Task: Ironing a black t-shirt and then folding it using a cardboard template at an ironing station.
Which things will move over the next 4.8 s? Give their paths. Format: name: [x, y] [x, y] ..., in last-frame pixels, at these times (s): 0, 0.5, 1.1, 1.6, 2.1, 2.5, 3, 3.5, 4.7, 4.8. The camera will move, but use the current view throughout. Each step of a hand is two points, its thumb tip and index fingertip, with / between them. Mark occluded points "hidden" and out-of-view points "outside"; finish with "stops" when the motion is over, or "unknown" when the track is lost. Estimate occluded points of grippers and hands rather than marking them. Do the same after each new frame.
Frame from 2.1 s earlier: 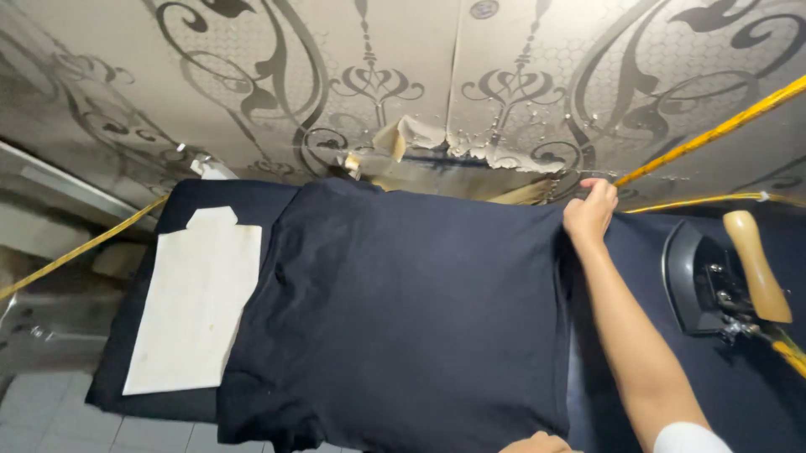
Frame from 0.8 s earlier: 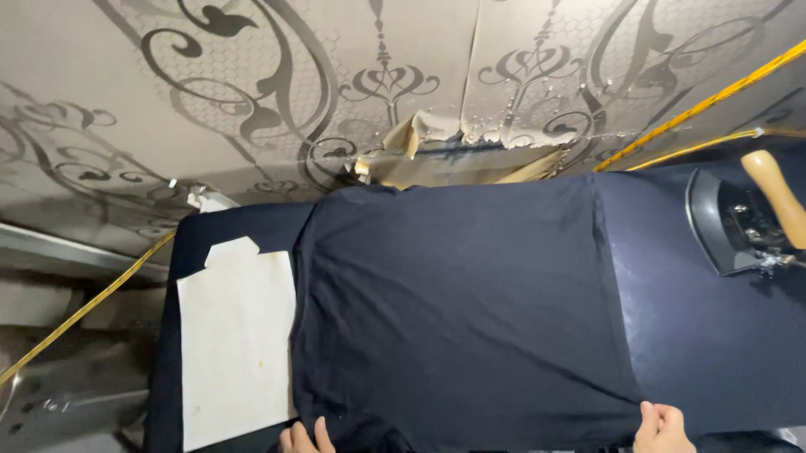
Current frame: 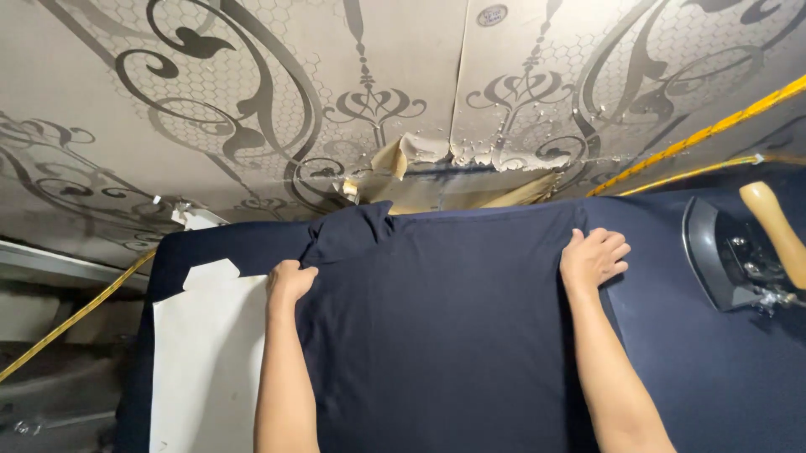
black t-shirt: [441, 333] [438, 314] [454, 315] stops
white cardboard folding template: [209, 371] [209, 371] [209, 371] [209, 371] [188, 359] [317, 318] [383, 339] [345, 342] stops
left hand: [318, 267]/[297, 263] [291, 217]/[284, 213] [334, 316]/[312, 277] [251, 423]/[212, 406] [133, 401]/[106, 408] [320, 394]/[316, 392] [374, 402]/[388, 400] [383, 387]/[381, 383] [341, 369]/[312, 347] [342, 361]/[299, 331]
right hand: [574, 230]/[598, 234] [580, 195]/[597, 198] [560, 336]/[581, 303] unknown

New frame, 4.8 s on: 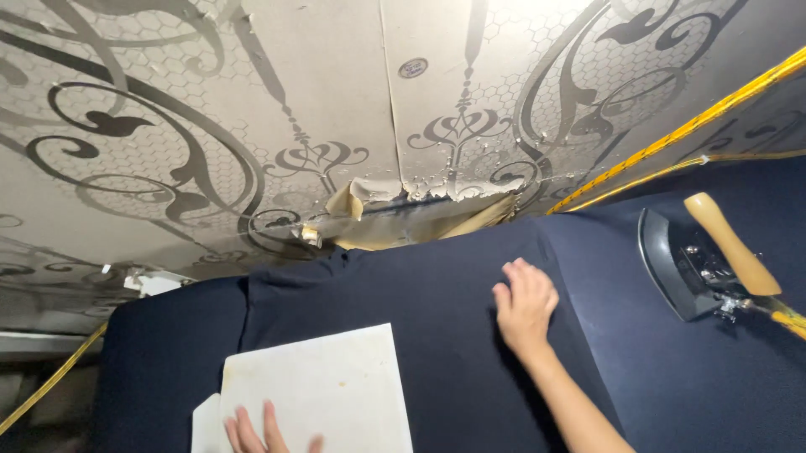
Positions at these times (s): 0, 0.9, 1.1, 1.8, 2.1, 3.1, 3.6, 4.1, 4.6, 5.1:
black t-shirt: [422, 352] [434, 372] [438, 424] [428, 413] [444, 414] [433, 406] [436, 406] [437, 414] [415, 384] [433, 375]
left hand: [316, 433]/[267, 408] [241, 375]/[238, 362] outside [261, 422]/[268, 422] [270, 414]/[260, 390] [334, 444]/[302, 403] unknown
right hand: [497, 289]/[508, 268] [600, 292]/[591, 283] [616, 357]/[601, 348] [351, 409]/[353, 405] [371, 386]/[389, 361] [542, 357]/[554, 322] outside [646, 452]/[643, 443] [425, 404]/[429, 382] [377, 397]/[367, 391]

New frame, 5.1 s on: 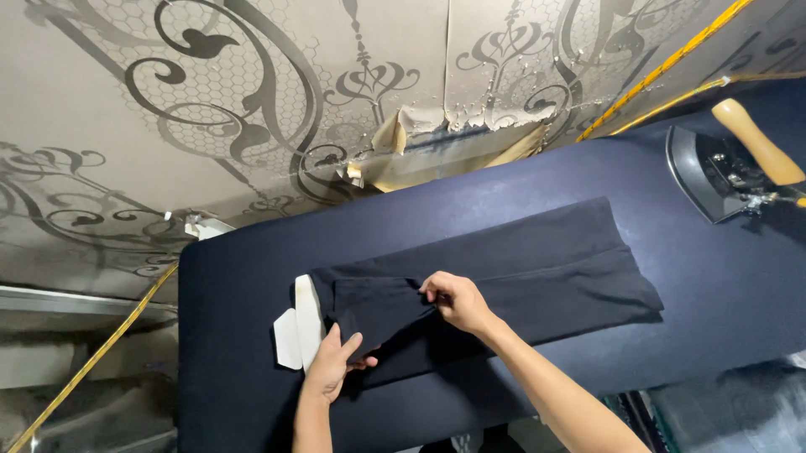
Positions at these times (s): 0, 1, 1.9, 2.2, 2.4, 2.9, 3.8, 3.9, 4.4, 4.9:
black t-shirt: [485, 287] [479, 279] [557, 285] [478, 290] [456, 317] [454, 308] [586, 234] [568, 239] [495, 273] [641, 335]
left hand: [357, 331]/[354, 320] [517, 302]/[490, 266] [602, 311]/[568, 270] [385, 292]/[416, 279] [402, 305]/[399, 286] [378, 312]/[347, 290] [480, 214]/[534, 202] [473, 213]/[514, 207] [464, 281]/[451, 276] [600, 317]/[598, 290]
right hand: [440, 302]/[432, 295] [614, 255]/[642, 236] [700, 271]/[672, 231] [443, 310]/[448, 245] [473, 296]/[472, 271] [542, 279]/[544, 286] [605, 320]/[609, 306] [597, 329]/[592, 317] [556, 272]/[573, 270] [728, 366]/[719, 347]

